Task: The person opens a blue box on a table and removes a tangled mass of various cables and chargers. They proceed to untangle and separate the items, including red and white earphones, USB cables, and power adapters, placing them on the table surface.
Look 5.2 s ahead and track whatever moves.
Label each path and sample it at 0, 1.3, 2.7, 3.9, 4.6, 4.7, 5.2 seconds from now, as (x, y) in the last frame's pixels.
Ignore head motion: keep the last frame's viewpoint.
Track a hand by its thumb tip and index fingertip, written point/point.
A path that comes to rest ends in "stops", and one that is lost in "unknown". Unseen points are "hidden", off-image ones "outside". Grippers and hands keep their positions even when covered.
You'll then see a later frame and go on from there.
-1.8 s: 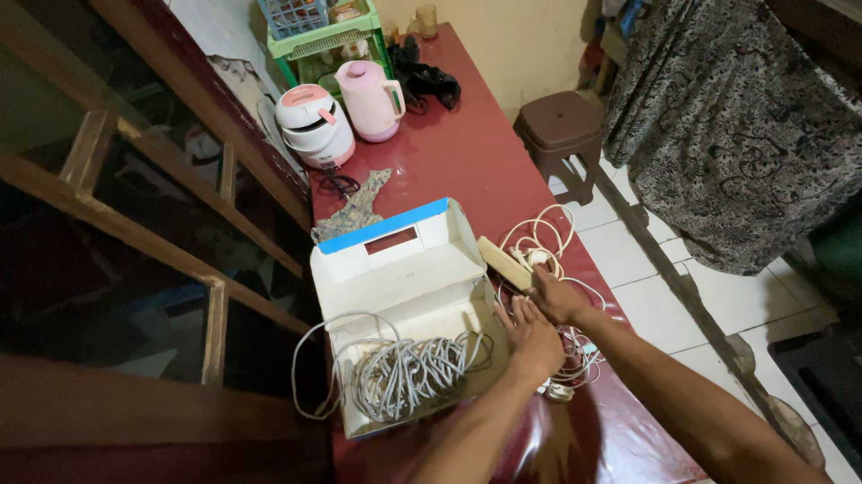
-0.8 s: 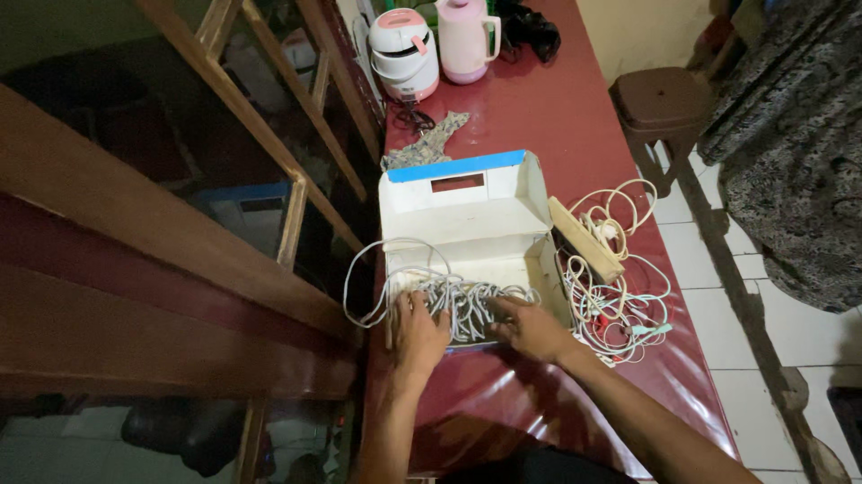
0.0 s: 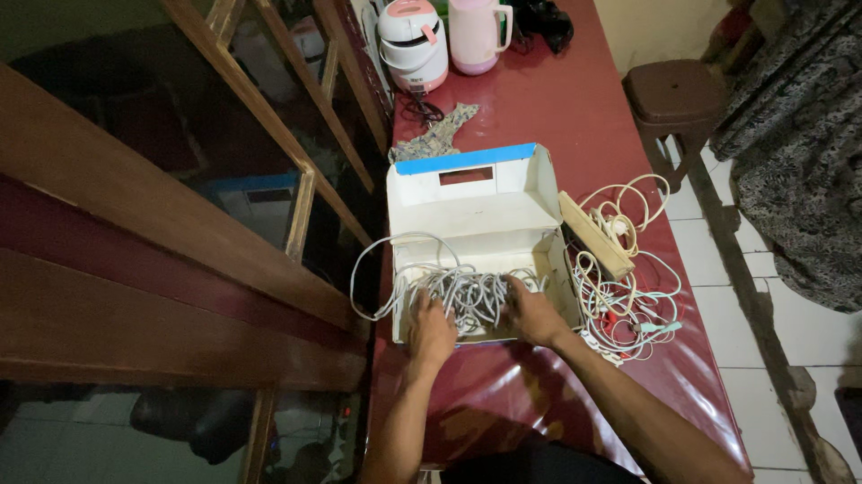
tangled gray cable bundle: (465, 296) (522, 227) (581, 240) (705, 108) (607, 159) (607, 163) (614, 160)
left hand: (452, 313)/(440, 303) (430, 252)/(427, 218) (411, 252)/(442, 239) (646, 209)/(647, 176) (629, 223)/(615, 223) (622, 220)/(608, 220) (606, 189)/(605, 211)
right hand: (504, 307)/(506, 276) (657, 227)/(673, 199) (810, 249)/(767, 259) (733, 95)/(720, 112) (603, 137)/(619, 161) (606, 131)/(628, 152) (649, 191)/(662, 172)

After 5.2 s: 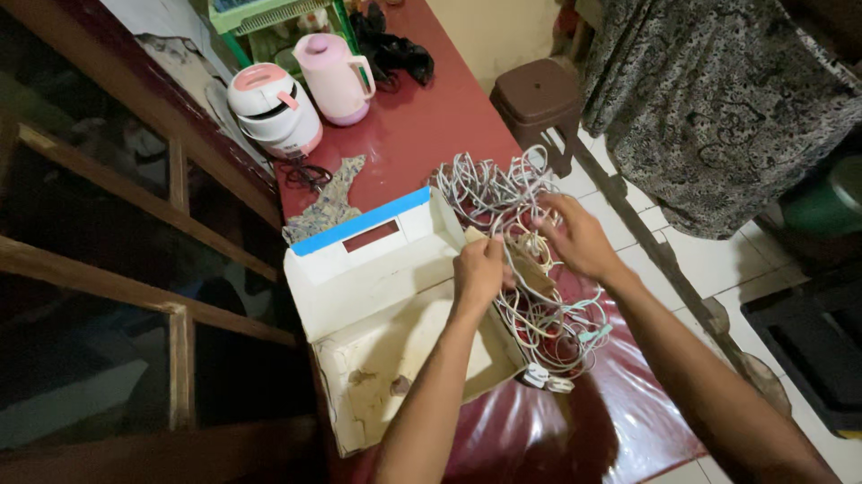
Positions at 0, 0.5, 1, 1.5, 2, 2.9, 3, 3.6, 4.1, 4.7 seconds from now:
mint green USB cable: (590, 332) (590, 332) (590, 332) (590, 332) (590, 332) (573, 336) (576, 331) (589, 314) (576, 321) (539, 362)
left hand: (498, 231)/(505, 249) (525, 282)/(531, 269) (532, 290)/(512, 237) (519, 350)/(516, 330) (513, 355)/(513, 344) (565, 366)/(562, 347) (561, 361)/(557, 345) (479, 393)/(482, 370) (392, 423)/(396, 418) (321, 439)/(330, 432)
right hand: (537, 221)/(543, 198) (574, 299)/(577, 283) (594, 325)/(593, 312) (592, 365)/(581, 349) (575, 364)/(573, 357) (601, 342)/(602, 330) (614, 337)/(615, 329) (771, 300)/(767, 291) (782, 266)/(766, 261) (758, 275)/(760, 260)

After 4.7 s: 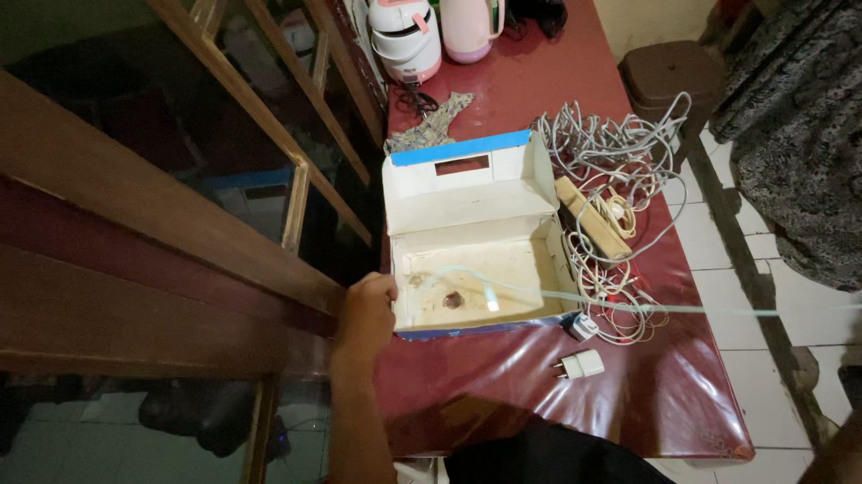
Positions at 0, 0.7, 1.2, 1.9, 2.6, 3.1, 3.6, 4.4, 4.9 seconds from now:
mint green USB cable: (593, 301) (635, 315) (585, 280) (541, 267) (548, 284) (559, 273) (559, 280) (529, 257) (518, 258)
left hand: (387, 294)/(396, 291) (560, 347)/(562, 347) (522, 277)/(535, 259) (513, 269)/(522, 267) (524, 292)/(533, 285) (541, 291)/(536, 288) (535, 270)/(542, 254) (490, 257)/(490, 241) (478, 254)/(480, 237)
right hand: outside (736, 223)/(735, 209) (568, 296)/(560, 309) (579, 314)/(560, 290) (552, 299)/(553, 289) (588, 278)/(587, 273) (597, 279)/(595, 270) (570, 274)/(571, 274) (559, 283)/(547, 276)

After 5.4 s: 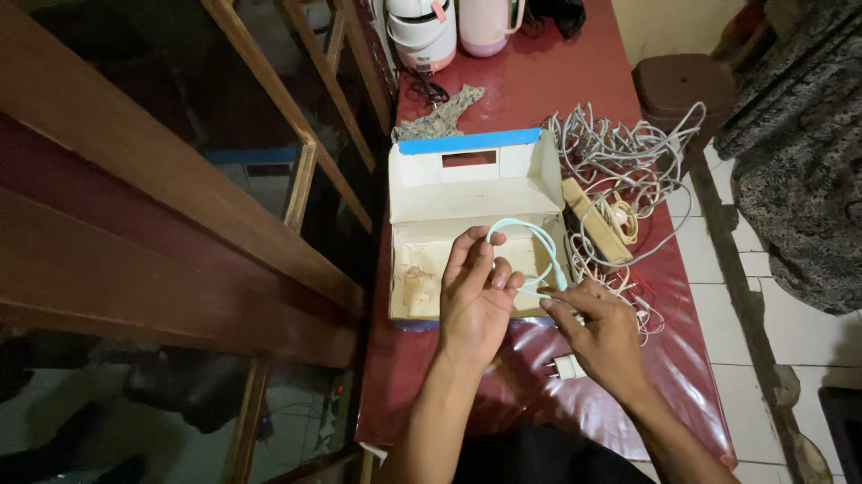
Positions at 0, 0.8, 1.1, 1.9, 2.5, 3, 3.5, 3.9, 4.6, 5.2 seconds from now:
mint green USB cable: (528, 251) (553, 280) (558, 290) (555, 316) (526, 267) (390, 219) (483, 248) (516, 271) (529, 250) (567, 294)
left hand: (484, 249)/(483, 233) (524, 268)/(528, 258) (539, 276)/(547, 264) (550, 289)/(571, 274) (484, 243)/(499, 222) (341, 198)/(345, 173) (437, 226)/(447, 195) (492, 241)/(505, 216) (497, 241)/(499, 212) (551, 270)/(558, 249)
right hand: (550, 305)/(560, 304) (586, 290)/(559, 277) (583, 296)/(560, 292) (597, 290)/(566, 285) (537, 332)/(523, 327) (686, 351)/(673, 360) (803, 283)/(769, 295) (758, 258)/(733, 234) (584, 294)/(556, 291) (601, 290)/(566, 287)

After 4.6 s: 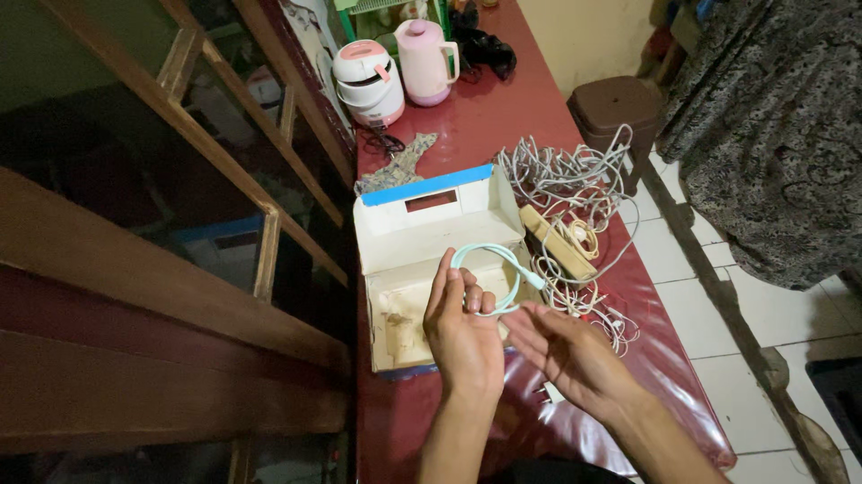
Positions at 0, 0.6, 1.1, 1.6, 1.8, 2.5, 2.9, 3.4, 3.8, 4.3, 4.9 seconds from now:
mint green USB cable: (488, 278) (528, 315) (546, 332) (537, 330) (535, 330) (511, 321) (540, 346) (538, 341) (544, 343) (536, 346) (545, 340)
left hand: (454, 276)/(453, 247) (508, 295)/(512, 273) (528, 309)/(532, 271) (525, 301)/(540, 317) (513, 303)/(527, 292) (482, 294)/(494, 289) (526, 316)/(536, 315) (520, 313)/(532, 307) (532, 322)/(528, 307) (526, 320)/(536, 314) (538, 330)/(551, 335)
right hand: (546, 312)/(521, 313) (557, 306)/(528, 307) (558, 320)/(544, 339) (557, 318)/(543, 335) (555, 310)/(543, 331) (568, 306)/(557, 303) (576, 295)/(555, 293) (560, 319)/(535, 309) (557, 321)/(536, 320) (551, 314)/(532, 317) (571, 304)/(550, 331)

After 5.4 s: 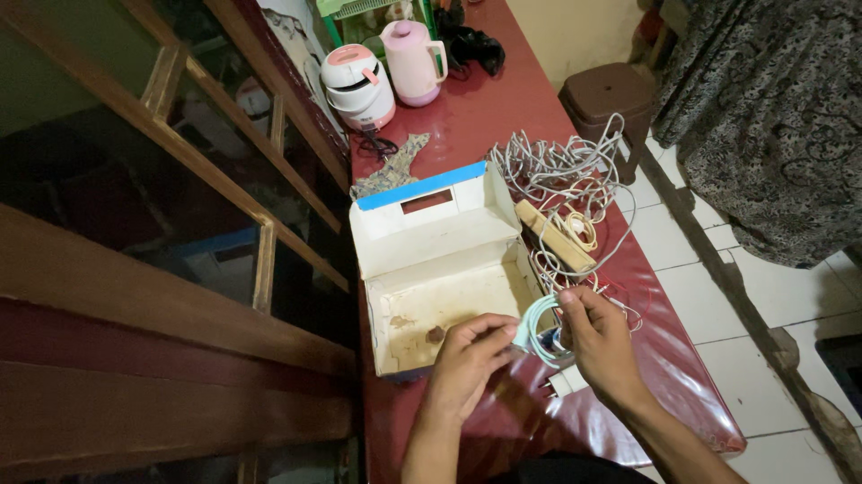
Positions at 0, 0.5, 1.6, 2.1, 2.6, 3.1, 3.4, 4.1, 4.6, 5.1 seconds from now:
mint green USB cable: (544, 329) (538, 327) (509, 339) (423, 300) (403, 301) stops
white USB cable: (566, 276) (566, 276) (566, 276) (566, 276) (566, 276) (566, 276) (566, 276) (593, 294) (598, 272) (638, 250)
left hand: (510, 328)/(520, 324) (537, 334)/(518, 318) (491, 339)/(489, 335) (418, 313)/(422, 314) (412, 312)/(413, 318) (402, 313)/(405, 322) (397, 311)/(401, 320) (425, 302)/(406, 299) (519, 294)/(513, 276) (578, 295)/(591, 292)
right hand: (566, 295)/(555, 312) (559, 295)/(549, 317) (532, 331)/(522, 315) (534, 316)/(531, 305) (549, 311)/(542, 307) (620, 300)/(611, 298) (642, 315)/(637, 312) (615, 345)/(611, 338) (630, 304)/(626, 301) (659, 299)/(643, 304)

